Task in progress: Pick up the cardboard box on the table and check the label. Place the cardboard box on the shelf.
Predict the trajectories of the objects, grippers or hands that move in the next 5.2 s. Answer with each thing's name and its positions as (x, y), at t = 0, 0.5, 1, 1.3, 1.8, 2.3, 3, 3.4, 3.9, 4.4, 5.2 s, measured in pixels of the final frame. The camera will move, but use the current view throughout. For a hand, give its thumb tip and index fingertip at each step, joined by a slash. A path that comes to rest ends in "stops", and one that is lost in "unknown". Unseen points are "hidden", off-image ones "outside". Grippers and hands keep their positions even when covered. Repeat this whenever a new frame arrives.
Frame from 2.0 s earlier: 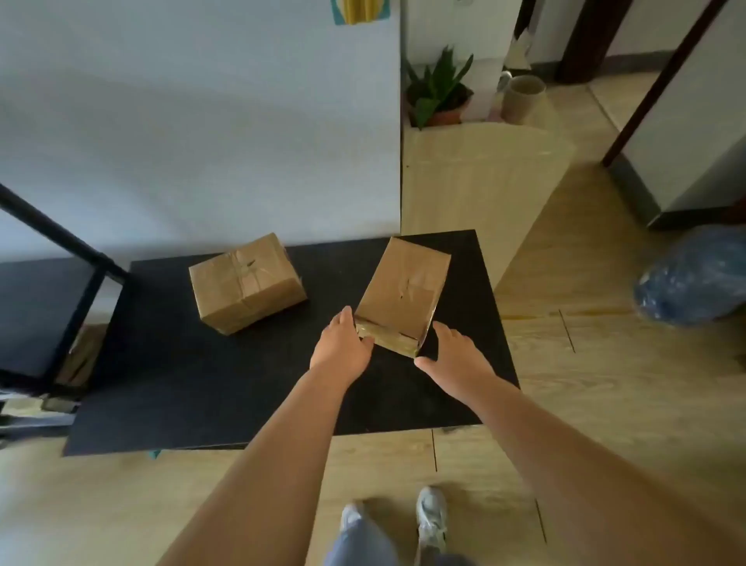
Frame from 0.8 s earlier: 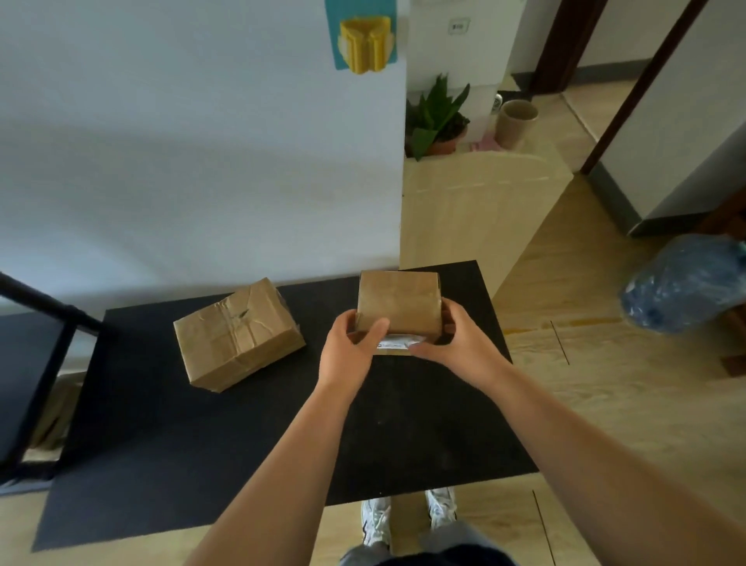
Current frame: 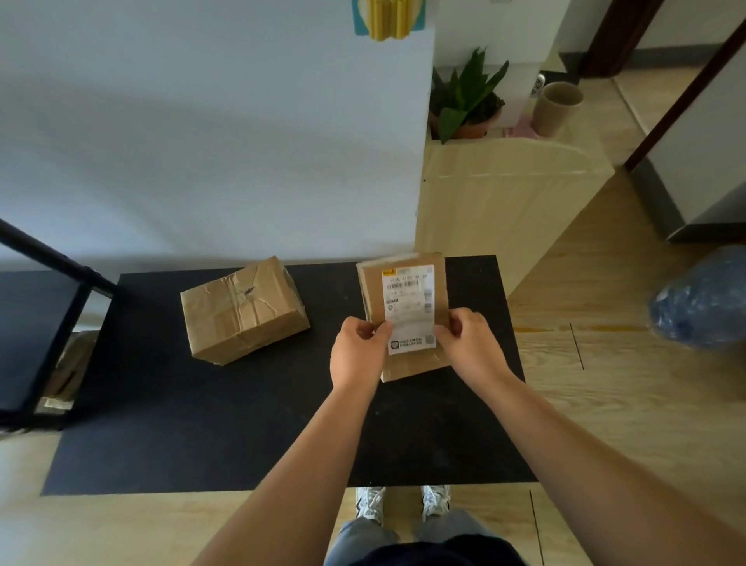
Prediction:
cardboard box with G155 label: (404, 314) (404, 330) (405, 334) (408, 338) (413, 258) (426, 252) (427, 254) (426, 252) (459, 248) (445, 254) (72, 545)
left hand: (387, 321)/(373, 325) (381, 346)/(368, 335) (393, 360)/(377, 344) (393, 334)/(374, 341) (366, 270)/(349, 245) (349, 307)/(338, 216) (347, 296)/(342, 219) (350, 278)/(344, 223) (398, 284)/(366, 193) (376, 291)/(360, 223) outside/(41, 544)
right hand: (434, 322)/(443, 311) (428, 351)/(445, 329) (418, 353)/(435, 346) (416, 342)/(439, 343) (452, 270)/(446, 251) (487, 322)/(476, 212) (497, 325)/(485, 224) (483, 323)/(476, 236) (515, 305)/(493, 235) (505, 316)/(496, 227) (86, 556)/(133, 476)

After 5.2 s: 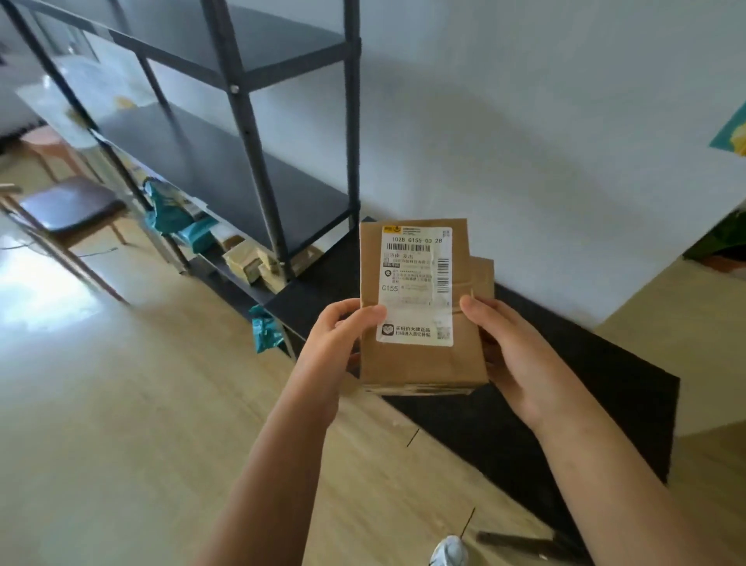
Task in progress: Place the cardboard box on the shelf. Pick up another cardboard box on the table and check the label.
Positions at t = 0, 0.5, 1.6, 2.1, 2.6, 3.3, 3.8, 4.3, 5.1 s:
cardboard box with G155 label: (418, 306) (212, 348) (195, 222) (230, 190) (255, 184) (245, 176) stops
cardboard box with N294 label: (481, 278) (481, 278) (481, 278) (481, 278) (481, 278) (481, 278) (481, 278) (481, 278) (458, 286)
left hand: (385, 311)/(372, 304) (66, 364)/(94, 361) (110, 178)/(122, 185) (154, 142)/(159, 154) (179, 151)/(196, 156) (179, 210)/(192, 218) (257, 254)/(274, 257) (368, 256)/(382, 256) (432, 284)/(435, 272)
right hand: (464, 304)/(454, 298) (157, 328)/(170, 336) (141, 188)/(164, 202) (165, 152)/(186, 165) (200, 161)/(227, 161) (200, 225)/(197, 224) (270, 323)/(278, 324) (385, 320)/(388, 320) (458, 308)/(476, 316)

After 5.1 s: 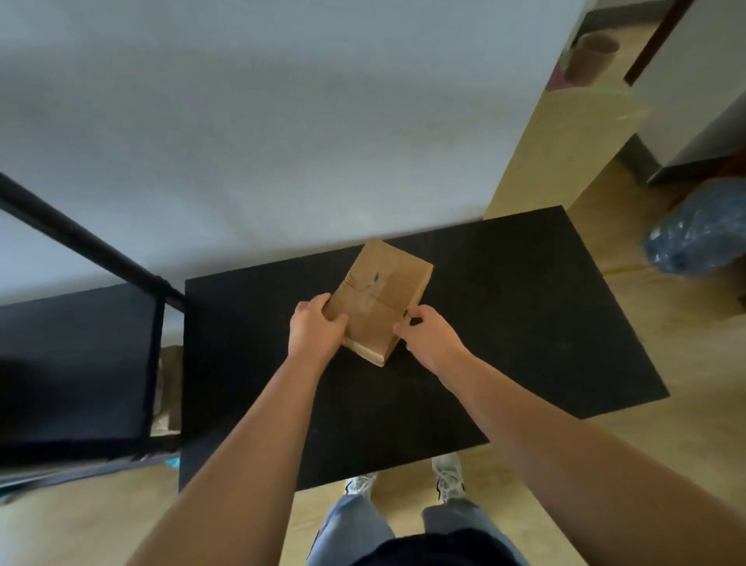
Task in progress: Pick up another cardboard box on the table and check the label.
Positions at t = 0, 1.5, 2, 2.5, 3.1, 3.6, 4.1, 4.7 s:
cardboard box with N294 label: (378, 301) (395, 329) (416, 325) (425, 346) (414, 258) (451, 207) (471, 195) (452, 213)
left hand: (345, 314)/(331, 293) (375, 351)/(367, 334) (410, 358)/(370, 346) (407, 375)/(389, 363) (381, 283)/(362, 281) (398, 254)/(365, 197) (451, 274)/(375, 168) (392, 228)/(374, 204)
right hand: (397, 322)/(411, 305) (433, 347)/(432, 325) (465, 324)/(463, 319) (454, 361)/(464, 351) (486, 297)/(474, 280) (665, 238)/(532, 164) (671, 225)/(562, 123) (704, 206)/(526, 183)

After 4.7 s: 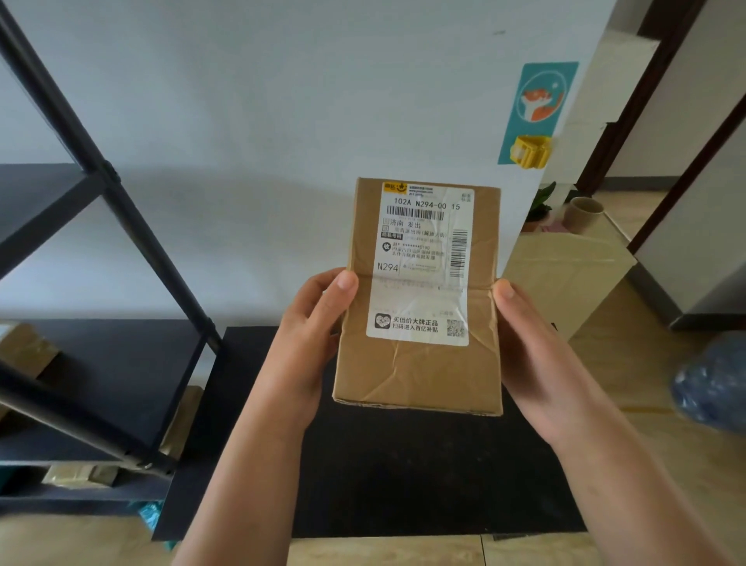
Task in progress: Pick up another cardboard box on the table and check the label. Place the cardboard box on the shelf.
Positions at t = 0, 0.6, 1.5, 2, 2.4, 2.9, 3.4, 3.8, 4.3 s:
cardboard box with N294 label: (422, 296) (437, 297) (205, 463) outside outside outside outside outside outside
left hand: (356, 281)/(364, 277) (377, 285)/(375, 284) (157, 502)/(154, 458) outside outside outside outside outside outside
right hand: (497, 291)/(458, 281) (503, 294)/(464, 286) (246, 435)/(236, 403) outside outside outside outside outside outside

